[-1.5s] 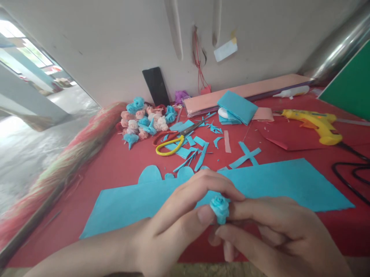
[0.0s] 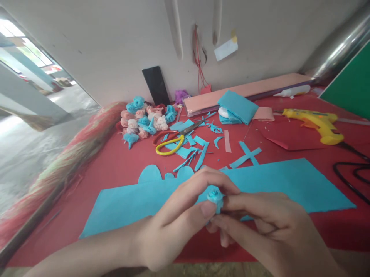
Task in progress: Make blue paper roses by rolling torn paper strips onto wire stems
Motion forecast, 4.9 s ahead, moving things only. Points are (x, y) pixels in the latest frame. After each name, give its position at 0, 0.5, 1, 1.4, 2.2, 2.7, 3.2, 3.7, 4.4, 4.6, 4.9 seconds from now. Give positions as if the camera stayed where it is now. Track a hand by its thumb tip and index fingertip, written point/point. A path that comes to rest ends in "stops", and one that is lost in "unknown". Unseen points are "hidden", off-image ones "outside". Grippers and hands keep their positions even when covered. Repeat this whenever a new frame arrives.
blue paper rose on wire stem: (214, 198) (213, 196) (215, 197) (214, 198) (215, 200) (214, 204) (216, 203) (217, 199) (227, 198) (225, 199) (217, 206)
left hand: (222, 198)/(241, 198) (223, 199)/(244, 199) (226, 202)/(244, 199) (221, 201)/(242, 203) (221, 207)/(247, 202) (228, 217)/(250, 211) (230, 218)/(249, 207) (223, 207)/(246, 208) (224, 215)/(240, 193) (220, 204)/(235, 198) (223, 208)/(235, 206)
right hand: (211, 214)/(222, 243) (214, 211)/(216, 228) (211, 214)/(221, 243) (209, 215)/(218, 242) (212, 218)/(219, 241) (216, 217)/(218, 241) (218, 220)/(215, 242) (217, 217)/(226, 256) (215, 196)/(214, 222) (212, 191)/(219, 219) (215, 196)/(215, 216)

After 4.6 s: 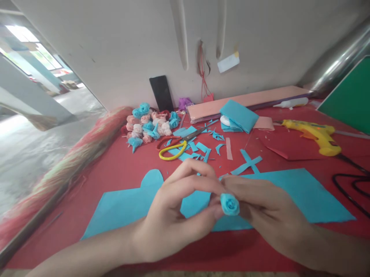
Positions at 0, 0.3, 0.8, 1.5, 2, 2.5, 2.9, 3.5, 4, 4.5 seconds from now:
blue paper rose on wire stem: (230, 205) (222, 211) (231, 224) (212, 190) (216, 204) (221, 209) (221, 198) (235, 219) (229, 218) (227, 202)
left hand: (225, 209)/(239, 204) (228, 212)/(239, 210) (232, 222)/(244, 218) (220, 200)/(224, 192) (227, 220)/(229, 214) (232, 229)/(233, 218) (228, 206)/(229, 203) (233, 232)/(244, 218) (234, 232)/(239, 225) (232, 209)/(229, 219)
right hand: (217, 197)/(223, 223) (220, 202)/(220, 219) (241, 205)/(229, 217) (214, 202)/(210, 209) (218, 230)/(220, 238) (216, 240)/(220, 245) (212, 210)/(219, 230) (231, 222)/(226, 239) (223, 256)/(219, 275) (227, 204)/(226, 221)

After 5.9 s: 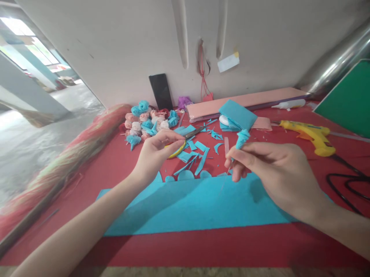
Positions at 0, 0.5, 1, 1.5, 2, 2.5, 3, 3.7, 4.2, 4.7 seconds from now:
blue paper rose on wire stem: (242, 139) (212, 164) (214, 165) (214, 165) (214, 165) (214, 165) (236, 184) (235, 170) (233, 158) (226, 169)
blue paper petal: (186, 175) (186, 175) (186, 176) (187, 174) (186, 173) (187, 170) (198, 172) (203, 180) (210, 175) (203, 164)
left hand: (183, 141)/(184, 142) (186, 175)/(194, 174) (189, 177)/(190, 177) (189, 176)/(195, 175) (188, 177)/(193, 174) (188, 166)/(186, 169) (201, 171)/(202, 161) (206, 184)/(210, 160) (223, 189)/(221, 170) (194, 165)/(210, 182)
right hand: (226, 152)/(231, 172) (210, 172)/(215, 186) (211, 175)/(214, 186) (212, 177)/(215, 187) (212, 176)/(216, 186) (211, 175)/(215, 186) (227, 178)/(218, 187) (213, 183)/(218, 193) (218, 175)/(221, 185) (213, 190)/(212, 201)

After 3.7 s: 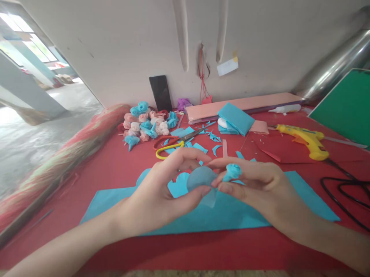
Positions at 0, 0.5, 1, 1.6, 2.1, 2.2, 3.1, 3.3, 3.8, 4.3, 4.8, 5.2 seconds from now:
blue paper rose on wire stem: (232, 172) (231, 161) (224, 171) (221, 207) (217, 201) (217, 196) (234, 164) (231, 164) (229, 164) (224, 192) (220, 195) (218, 193)
blue paper petal: (202, 182) (208, 177) (202, 166) (211, 192) (203, 186) (202, 183) (197, 172) (196, 172) (203, 178) (203, 174) (219, 188) (218, 186)
left hand: (204, 186)/(209, 163) (221, 191)/(219, 173) (193, 167)/(208, 184) (231, 229)/(237, 226) (228, 219)/(229, 213) (229, 215)/(229, 212) (207, 179)/(216, 152) (208, 176)/(199, 135) (208, 174)/(208, 173) (205, 176)/(209, 178) (214, 191)/(236, 191) (218, 197)/(237, 205)
right hand: (212, 185)/(216, 196) (216, 177)/(219, 188) (211, 192)/(210, 203) (231, 246)/(235, 253) (210, 231)/(213, 239) (207, 226)/(211, 235) (218, 174)/(222, 190) (213, 178)/(215, 190) (218, 176)/(219, 189) (221, 182)/(209, 189) (214, 195)/(205, 205) (214, 188)/(211, 205)

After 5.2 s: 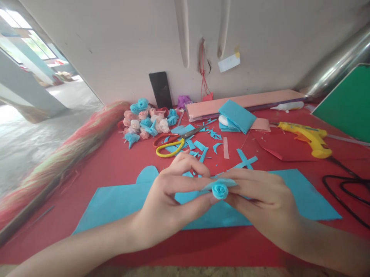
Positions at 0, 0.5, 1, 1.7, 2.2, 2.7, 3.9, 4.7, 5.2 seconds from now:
blue paper rose on wire stem: (220, 190) (220, 185) (220, 189) (214, 180) (202, 182) (196, 190) (194, 196) (196, 207) (198, 212)
blue paper petal: (220, 183) (216, 180) (220, 183) (216, 177) (212, 189) (209, 205) (210, 214) (211, 233) (211, 244)
left hand: (219, 195)/(239, 203) (222, 190)/(232, 192) (223, 193)/(231, 196) (217, 187)/(226, 190) (216, 192)/(212, 192) (206, 202)/(208, 203) (198, 207)/(202, 209) (203, 220)/(201, 223) (206, 236)/(203, 233)
right hand: (215, 186)/(212, 202) (211, 187)/(208, 200) (214, 180)/(215, 174) (213, 181)/(217, 193) (209, 199)/(223, 211) (210, 206)/(226, 221) (209, 200)/(235, 231) (208, 215)/(230, 241) (209, 240)/(228, 248)

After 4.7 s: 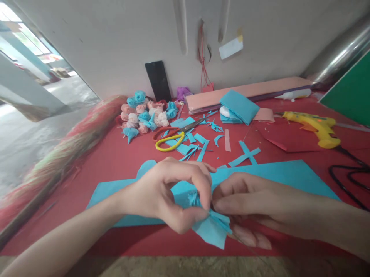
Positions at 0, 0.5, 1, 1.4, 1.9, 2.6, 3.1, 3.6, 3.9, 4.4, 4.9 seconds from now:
blue paper rose on wire stem: (195, 200) (197, 205) (201, 198) (198, 201) (198, 188) (200, 173) (207, 170) (206, 171) (212, 174) (221, 184) (219, 208)
blue paper petal: (212, 228) (212, 238) (212, 221) (215, 224) (215, 211) (210, 187) (215, 183) (213, 183) (215, 183) (222, 198) (225, 216)
left hand: (203, 214)/(201, 217) (206, 231)/(203, 228) (214, 245)/(215, 220) (224, 233)/(213, 226) (219, 219)/(213, 217) (210, 191)/(214, 169) (215, 198)/(213, 162) (214, 190)/(202, 185) (212, 196)/(203, 192) (212, 191)/(215, 185) (219, 205)/(216, 205)
right hand: (208, 208)/(232, 236) (210, 234)/(231, 242) (212, 220)/(226, 231) (213, 230)/(228, 239) (215, 216)/(223, 226) (203, 199)/(217, 205) (204, 198)/(229, 213) (208, 209)/(231, 217) (217, 201)/(219, 216) (212, 218)/(219, 222) (213, 208)/(226, 228)

